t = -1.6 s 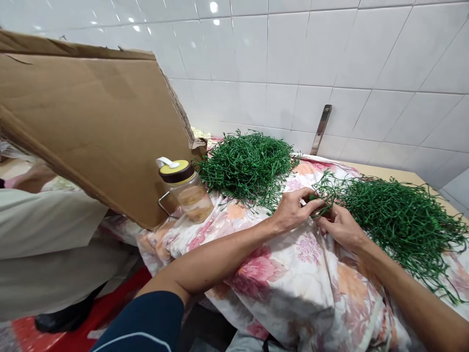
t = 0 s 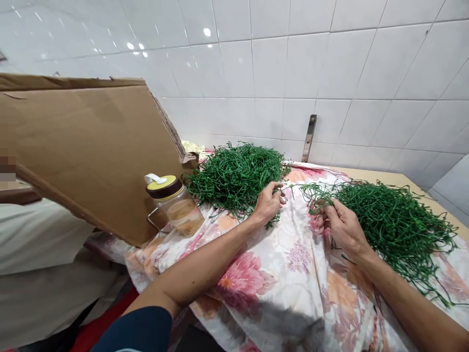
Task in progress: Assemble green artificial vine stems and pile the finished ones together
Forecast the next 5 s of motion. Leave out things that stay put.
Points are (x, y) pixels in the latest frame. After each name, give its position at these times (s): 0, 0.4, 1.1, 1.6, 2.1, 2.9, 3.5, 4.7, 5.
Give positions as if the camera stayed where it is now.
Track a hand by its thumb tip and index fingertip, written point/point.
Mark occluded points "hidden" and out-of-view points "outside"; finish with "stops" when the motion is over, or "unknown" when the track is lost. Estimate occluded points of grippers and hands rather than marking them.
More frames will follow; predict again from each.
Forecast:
long green artificial vine stem bunch: (272, 219) (274, 223) (271, 223) (265, 227) (268, 237) (264, 235) (264, 235) (267, 224) (275, 219)
small tangle of green sprigs: (317, 198) (311, 198) (309, 197) (300, 200) (297, 216) (295, 208) (296, 208) (297, 198) (306, 195)
left hand: (281, 192)/(285, 186) (284, 203)/(290, 195) (289, 196)/(288, 193) (286, 194)/(288, 195) (286, 213)/(286, 214) (280, 208)/(281, 211) (282, 209)/(281, 212) (292, 201)/(292, 199) (307, 198)/(306, 194)
right hand: (323, 204)/(320, 210) (319, 207)/(314, 214) (316, 210)/(310, 206) (314, 214)/(309, 210) (309, 222)/(305, 223) (330, 214)/(329, 220) (346, 212)/(339, 213) (340, 206)/(335, 207) (317, 191)/(311, 190)

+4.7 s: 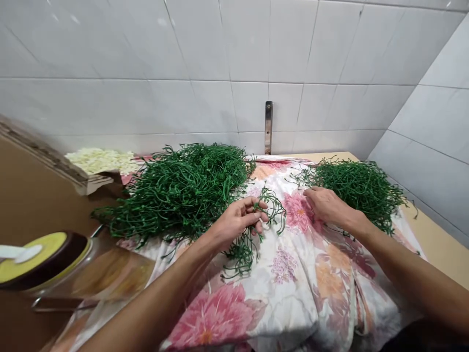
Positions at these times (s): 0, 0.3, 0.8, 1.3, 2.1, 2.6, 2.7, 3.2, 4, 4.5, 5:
long green artificial vine stem bunch: (243, 250) (252, 243) (247, 238) (246, 242) (258, 266) (262, 271) (259, 280) (265, 265) (269, 272) (267, 275) (265, 277)
small tangle of green sprigs: (272, 208) (280, 202) (300, 194) (298, 204) (302, 217) (302, 215) (303, 214) (308, 216) (311, 218) (308, 216) (300, 210)
left hand: (268, 215)/(266, 208) (283, 208)/(281, 201) (284, 195)/(279, 208) (278, 207)/(277, 209) (296, 221)/(306, 209) (298, 215)/(295, 213) (300, 215)/(294, 214) (301, 218)/(307, 204) (294, 216)/(305, 210) (298, 213)/(300, 212) (293, 203)/(292, 207)
right hand: (311, 199)/(306, 201) (291, 195)/(283, 192) (311, 185)/(312, 183) (310, 188)/(311, 188) (304, 206)/(303, 202) (308, 199)/(308, 196) (308, 197)/(309, 196) (309, 195)/(309, 197) (309, 197)/(307, 198) (307, 199)/(302, 200) (306, 203)/(302, 208)

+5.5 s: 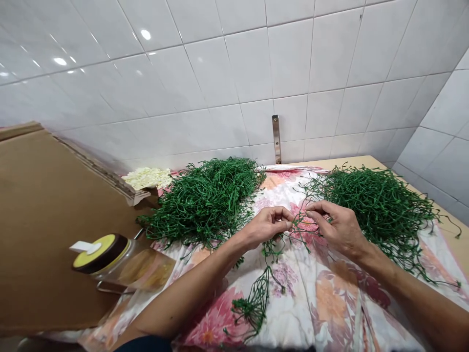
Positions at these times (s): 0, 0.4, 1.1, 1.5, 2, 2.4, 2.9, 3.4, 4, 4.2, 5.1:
long green artificial vine stem bunch: (257, 292) (260, 293) (263, 291) (272, 287) (271, 281) (268, 284) (268, 293) (266, 297) (260, 297) stops
small tangle of green sprigs: (301, 224) (304, 222) (296, 215) (295, 212) (283, 200) (292, 208) (295, 218) (297, 218) (300, 215) (307, 218) (307, 234)
left hand: (298, 226)/(294, 223) (300, 222)/(294, 225) (294, 214)/(289, 222) (292, 211)/(287, 215) (283, 203)/(277, 206) (288, 205)/(285, 213) (292, 212)/(289, 219) (295, 215)/(291, 221) (292, 215)/(291, 220) (295, 220)/(294, 224) (297, 229)/(301, 226)
right hand: (311, 212)/(306, 213) (316, 210)/(311, 209) (303, 225)/(298, 222) (305, 225)/(301, 226) (291, 250)/(285, 257) (301, 232)/(293, 229) (300, 226)/(295, 223) (302, 225)/(298, 225) (310, 219)/(308, 218) (321, 209)/(315, 203) (307, 225)/(310, 230)

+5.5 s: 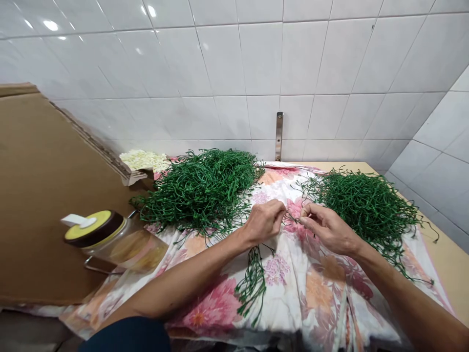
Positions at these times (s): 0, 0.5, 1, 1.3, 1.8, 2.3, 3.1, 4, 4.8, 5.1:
long green artificial vine stem bunch: (253, 281) (254, 279) (252, 284) (251, 286) (250, 290) (250, 289) (252, 274) (251, 278) stops
left hand: (285, 213)/(287, 216) (292, 210)/(288, 214) (293, 211)/(290, 216) (295, 215)/(295, 217) (293, 217)/(292, 223) (295, 216)/(298, 215) (288, 202)/(287, 206) (299, 210)/(297, 213) (297, 215)/(298, 218) (295, 213)/(294, 217)
right hand: (301, 218)/(305, 225) (334, 193)/(332, 192) (298, 216)/(294, 215) (297, 214)/(294, 216) (301, 215)/(298, 217) (303, 217)/(297, 217) (323, 198)/(322, 194) (301, 220)/(295, 215) (299, 219)/(303, 225) (296, 218)/(300, 225)

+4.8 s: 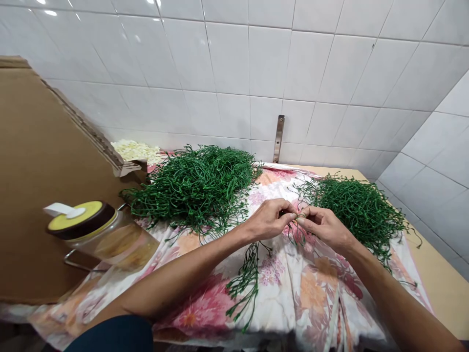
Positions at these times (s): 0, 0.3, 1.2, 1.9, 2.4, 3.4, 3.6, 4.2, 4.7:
long green artificial vine stem bunch: (247, 277) (246, 279) (245, 270) (245, 276) (245, 277) (241, 289) (240, 287) stops
left hand: (296, 216)/(296, 219) (293, 214)/(292, 218) (289, 202)/(283, 208) (297, 211)/(294, 217) (297, 214)/(294, 219) (287, 226)/(290, 226) (296, 216)/(291, 221) (297, 217)/(295, 217) (296, 216)/(294, 218)
right hand: (298, 220)/(301, 226) (294, 218)/(297, 226) (334, 195)/(335, 194) (301, 217)/(298, 219) (299, 217)/(297, 219) (313, 209)/(312, 214) (333, 196)/(332, 196) (298, 219)/(296, 218) (296, 221)/(293, 222)

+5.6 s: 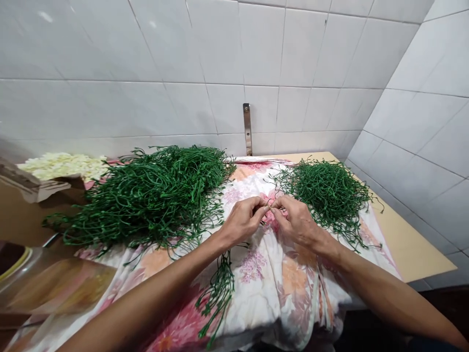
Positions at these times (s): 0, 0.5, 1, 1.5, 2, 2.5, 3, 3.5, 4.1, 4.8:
long green artificial vine stem bunch: (219, 290) (218, 292) (215, 292) (214, 294) (216, 297) (216, 297) (215, 293) (217, 281) (215, 290) (221, 272)
left hand: (268, 208)/(265, 216) (268, 210)/(265, 216) (268, 206)/(263, 215) (267, 210)/(263, 218) (265, 216)/(264, 220) (266, 217)/(267, 220) (265, 208)/(264, 215) (263, 200)/(257, 211) (269, 204)/(266, 213) (253, 188)/(251, 195)
right hand: (274, 211)/(270, 211) (272, 207)/(277, 213) (271, 206)/(276, 213) (271, 210)/(271, 214) (269, 217)/(270, 216) (271, 218)/(270, 217) (269, 213)/(269, 216) (286, 195)/(280, 193) (266, 214)/(269, 223) (275, 210)/(274, 212)

